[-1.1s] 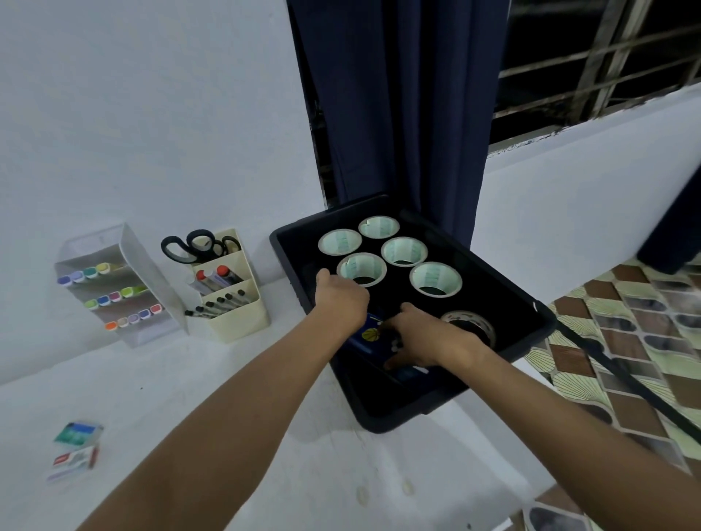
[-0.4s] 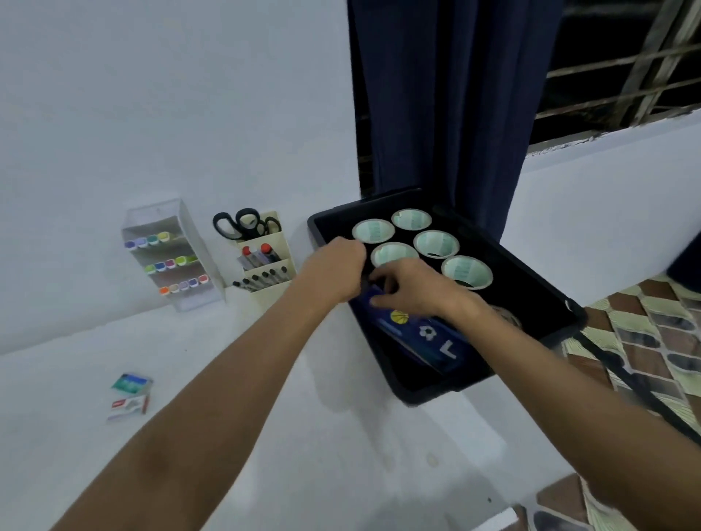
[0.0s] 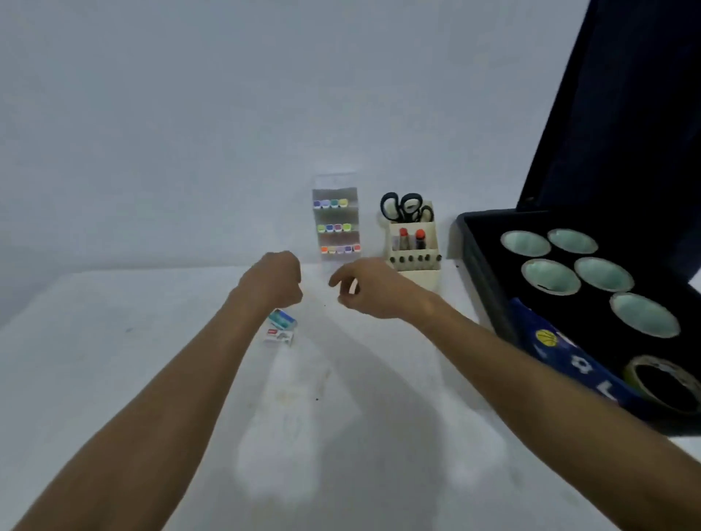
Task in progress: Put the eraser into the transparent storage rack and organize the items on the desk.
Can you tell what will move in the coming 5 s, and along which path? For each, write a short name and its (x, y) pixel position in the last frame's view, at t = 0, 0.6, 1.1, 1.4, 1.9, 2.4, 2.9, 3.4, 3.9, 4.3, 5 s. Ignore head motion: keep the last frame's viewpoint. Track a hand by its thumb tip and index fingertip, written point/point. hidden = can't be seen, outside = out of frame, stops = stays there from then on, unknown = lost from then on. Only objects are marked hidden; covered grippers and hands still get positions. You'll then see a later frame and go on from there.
white and red eraser: (278, 335) (276, 334) (318, 335) (321, 336) (327, 272) (331, 266) (333, 267) (335, 267) (336, 267) stops
teal and blue eraser: (282, 320) (279, 322) (352, 332) (353, 332) (347, 273) (342, 267) (342, 267) (346, 267) (347, 267) (346, 265) (352, 263)
left hand: (296, 295)/(294, 283) (294, 345)/(268, 332) (325, 355)/(315, 319) (337, 349)/(310, 322) (330, 274)/(320, 268) (332, 264)/(330, 265) (327, 262)/(330, 267) (325, 267)/(330, 265) (332, 283)/(330, 266) (334, 282)/(332, 260) (321, 223)/(309, 224)
right hand: (339, 295)/(330, 284) (285, 337)/(264, 315) (354, 347)/(338, 311) (344, 351)/(360, 320) (346, 280)/(350, 266) (344, 268)/(343, 268) (350, 268)/(346, 272) (346, 277)/(346, 263) (346, 284)/(347, 266) (346, 284)/(349, 250) (436, 216)/(439, 218)

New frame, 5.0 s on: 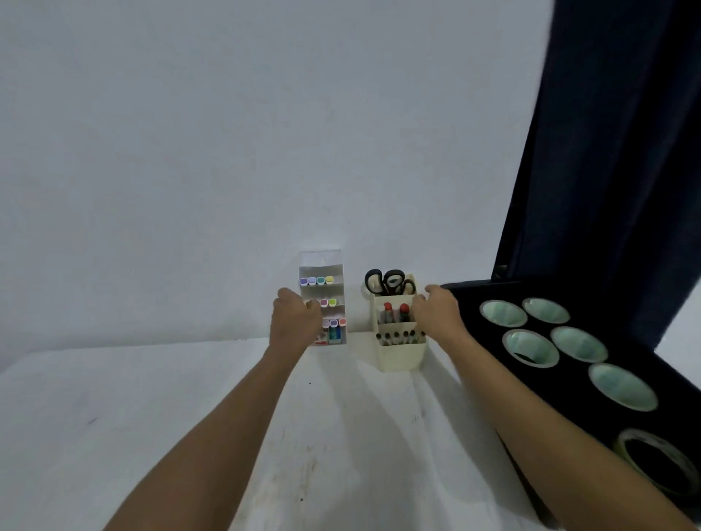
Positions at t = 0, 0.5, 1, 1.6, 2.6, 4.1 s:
transparent storage rack with markers: (323, 298) (322, 297) (341, 296) stops
black storage box: (575, 389) (575, 389) (575, 389) (575, 389) (527, 382) (503, 387)
left hand: (312, 300)/(300, 300) (306, 312)/(313, 313) (327, 310)/(332, 315) (390, 309)/(374, 287) (496, 390)/(474, 359) (454, 397)/(441, 373)
right hand: (422, 293)/(425, 293) (416, 319)/(409, 321) (410, 305)/(396, 315) (450, 310)/(449, 301) (676, 431)/(681, 411) (594, 432)/(595, 398)

